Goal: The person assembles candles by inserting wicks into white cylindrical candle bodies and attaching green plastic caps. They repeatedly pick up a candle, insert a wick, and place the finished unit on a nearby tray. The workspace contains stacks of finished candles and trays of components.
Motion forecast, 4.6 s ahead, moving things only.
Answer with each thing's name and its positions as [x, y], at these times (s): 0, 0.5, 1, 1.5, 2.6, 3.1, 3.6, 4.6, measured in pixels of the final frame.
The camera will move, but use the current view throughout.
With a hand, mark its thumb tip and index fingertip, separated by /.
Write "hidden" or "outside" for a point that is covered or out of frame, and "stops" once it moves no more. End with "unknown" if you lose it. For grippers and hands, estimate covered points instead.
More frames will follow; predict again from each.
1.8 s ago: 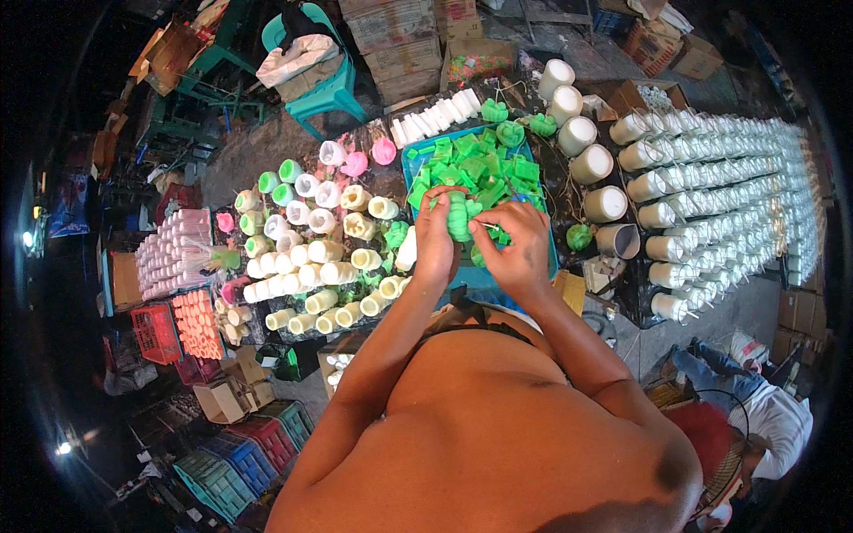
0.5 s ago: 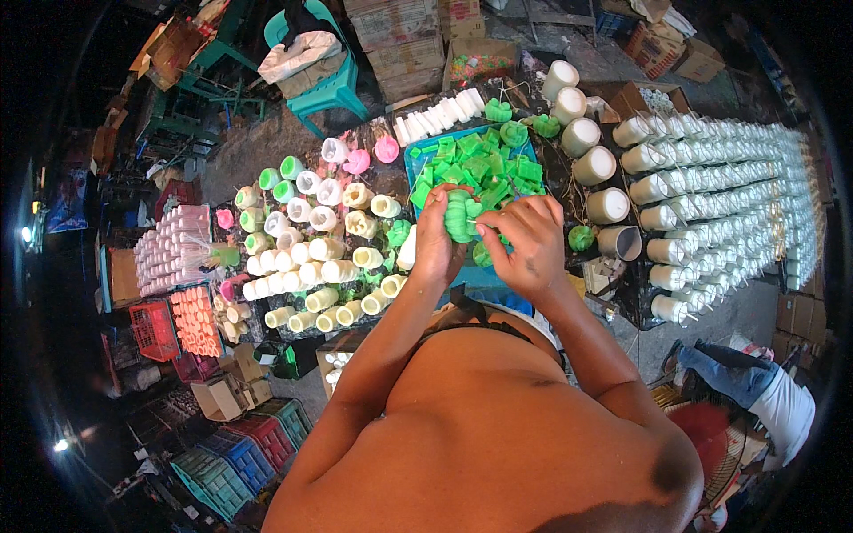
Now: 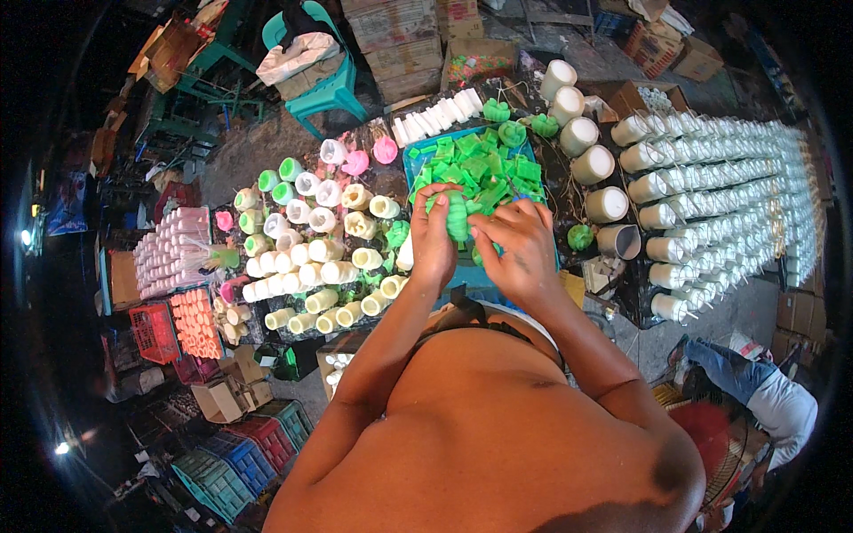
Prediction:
green molded candle: [456, 216] [453, 215] [449, 215] [481, 212] [416, 156] [411, 156] [411, 156] hidden
left hand: [444, 195]/[445, 187] [433, 190]/[449, 187] [427, 191]/[446, 186] [461, 195]/[485, 193] [379, 245]/[390, 236] [410, 224]/[400, 199] [388, 170]/[403, 154] [325, 480]/[341, 460]
right hand: [483, 235]/[479, 226] [484, 230]/[488, 222] [477, 221]/[492, 204] [470, 235]/[490, 187] [437, 160]/[414, 144] [427, 227]/[426, 224] [411, 204]/[412, 166] [318, 311]/[309, 297]

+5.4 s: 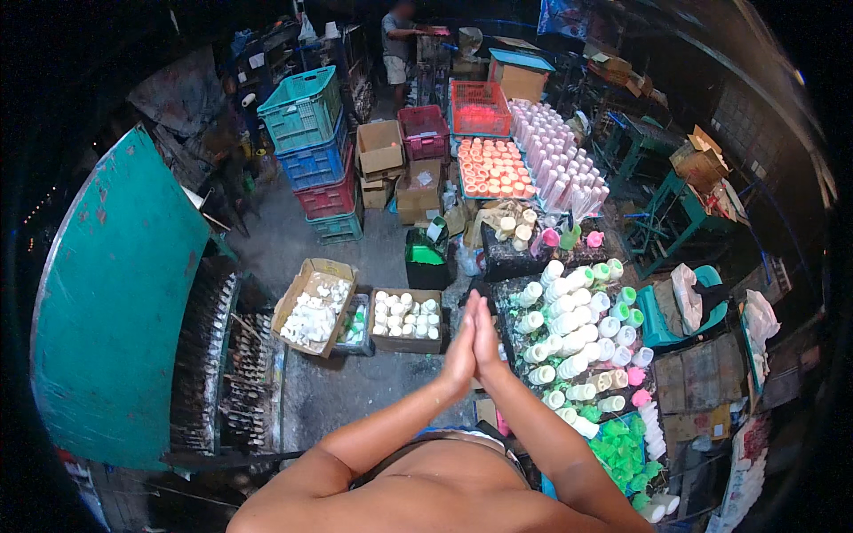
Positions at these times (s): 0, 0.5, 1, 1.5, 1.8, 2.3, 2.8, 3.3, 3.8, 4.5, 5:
left hand: [466, 317]/[468, 299] [437, 323]/[443, 321] [433, 316]/[443, 305] [446, 307]/[448, 284] [421, 311]/[446, 311] [399, 292]/[428, 288] [414, 300]/[432, 291] [419, 302]/[432, 299] [408, 304]/[421, 295] [398, 303]/[406, 292] [413, 304]/[424, 296]
right hand: [485, 302]/[470, 293] [451, 315]/[436, 317] [466, 310]/[457, 307] [465, 328]/[456, 320] [431, 316]/[434, 287] [411, 315]/[414, 294] [406, 306]/[407, 285] [415, 290]/[406, 283] [402, 294]/[389, 276] [408, 254]/[406, 272] [396, 255]/[396, 267]

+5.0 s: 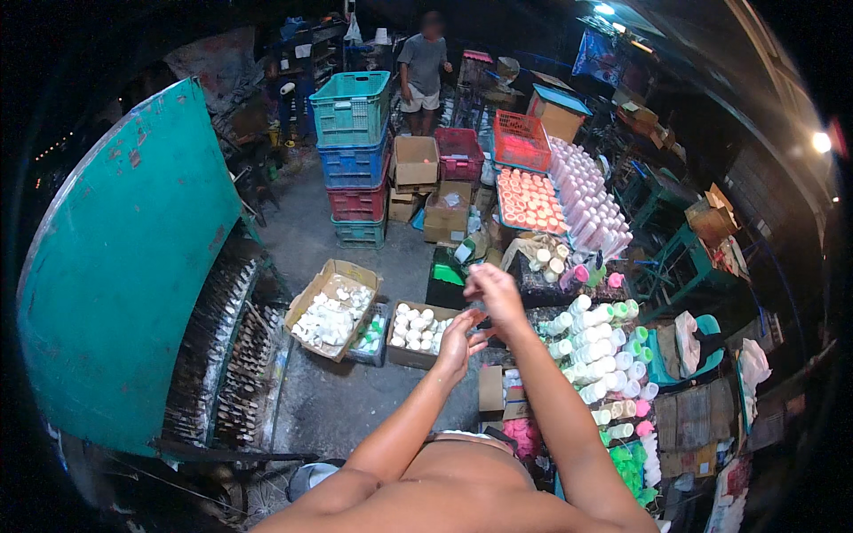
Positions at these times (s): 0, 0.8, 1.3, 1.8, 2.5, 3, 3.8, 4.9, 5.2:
white silicone mold: [633, 348] [633, 348] [633, 348] [633, 348] [633, 348] [633, 348] [633, 348] [637, 368] [642, 411]
green molded candle: [636, 346] [636, 346] [636, 346] [636, 346] [636, 346] [636, 346] [636, 346] [640, 368] [645, 411]
left hand: [470, 318]/[477, 312] [461, 323]/[458, 315] [467, 316]/[469, 302] [508, 325]/[511, 311] [577, 386]/[575, 388] [609, 396]/[604, 400] [615, 351]/[613, 357] [651, 348]/[650, 352] [664, 383]/[665, 394]
right hand: [473, 268]/[470, 280] [477, 323]/[458, 316] [488, 324]/[471, 313] [535, 340]/[529, 330] [586, 492]/[585, 488] [618, 468]/[615, 463] [628, 361]/[641, 362] [640, 359]/[663, 355] [660, 409]/[659, 408]

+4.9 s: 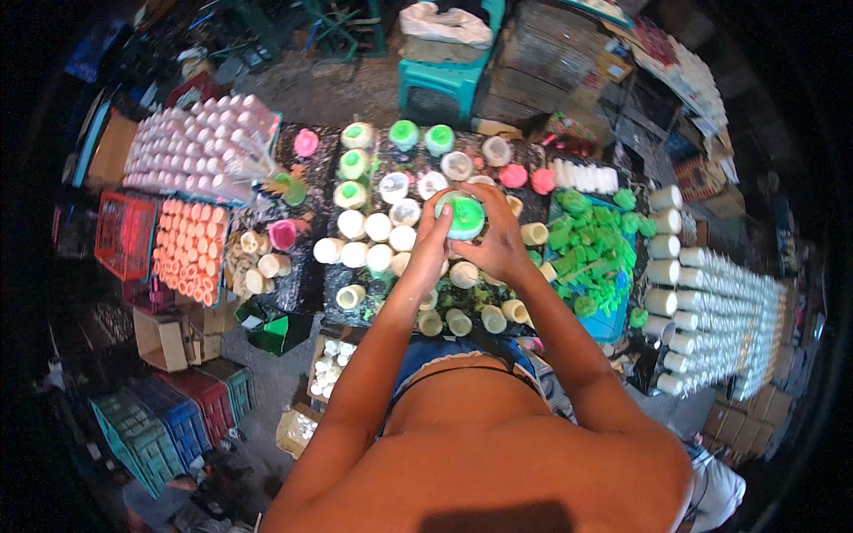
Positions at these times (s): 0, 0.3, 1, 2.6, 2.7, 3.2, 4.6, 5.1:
white silicone mold: [461, 216] [535, 234] [575, 272] [601, 268] [603, 267] [624, 268] [603, 294] [622, 289]
green molded candle: [465, 213] [538, 234] [578, 280] [597, 298] [597, 296] [612, 262] [575, 261] [588, 267]
left hand: [445, 204]/[447, 186] [522, 222]/[534, 205] [553, 254]/[577, 248] [602, 269]/[604, 270] [602, 270]/[602, 270] [594, 261]/[598, 257] [564, 249]/[575, 246] [577, 256]/[591, 251]
right hand: [453, 241]/[468, 186] [553, 236]/[545, 213] [621, 272]/[605, 262] [630, 263]/[617, 255] [633, 261]/[622, 255] [630, 269]/[633, 247] [610, 288]/[608, 271] [627, 287]/[631, 282]

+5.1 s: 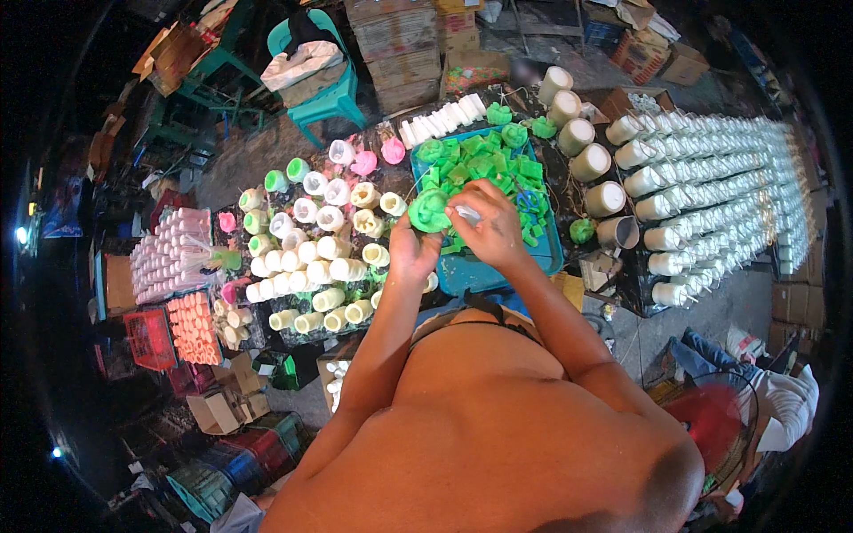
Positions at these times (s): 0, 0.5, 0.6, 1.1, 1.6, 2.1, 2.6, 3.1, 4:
white silicone mold: [468, 215] [467, 209] [467, 209] [473, 215] [523, 209] [552, 207] [543, 229] [410, 225] [420, 224]
green molded candle: [429, 211] [427, 211] [430, 210] [431, 207] [489, 206] [557, 177] stops
left hand: [412, 207]/[429, 194] [414, 207]/[428, 194] [416, 206]/[429, 195] [417, 203]/[431, 191] [456, 199]/[470, 200] [440, 206]/[452, 207] [428, 215]/[433, 211] [385, 220]/[393, 216] [397, 235]/[404, 220]
right hand: [453, 212]/[457, 204] [458, 210]/[460, 202] [457, 209]/[460, 200] [454, 225]/[465, 182] [473, 223]/[501, 191] [543, 179]/[571, 176] [533, 205]/[554, 199] [412, 207]/[412, 201] [437, 217]/[437, 208]

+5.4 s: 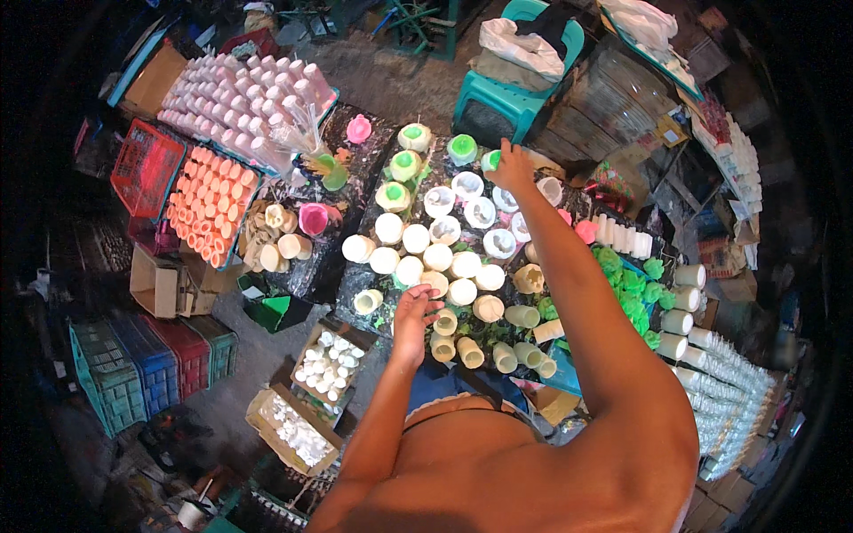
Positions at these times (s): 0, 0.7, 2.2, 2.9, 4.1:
white silicone mold: [494, 163] [561, 294] [654, 354] [652, 360] [676, 361]
green molded candle: [494, 160] [560, 292] [651, 361] [637, 382] [648, 347]
left hand: [423, 295]/[428, 288] [553, 284]/[549, 260] [633, 320]/[640, 317] [641, 343]/[648, 345] [639, 334]/[643, 328]
right hand: [490, 172]/[506, 138] [550, 320]/[567, 267] [672, 365]/[665, 351] [666, 357]/[656, 351] [675, 363]/[673, 356]

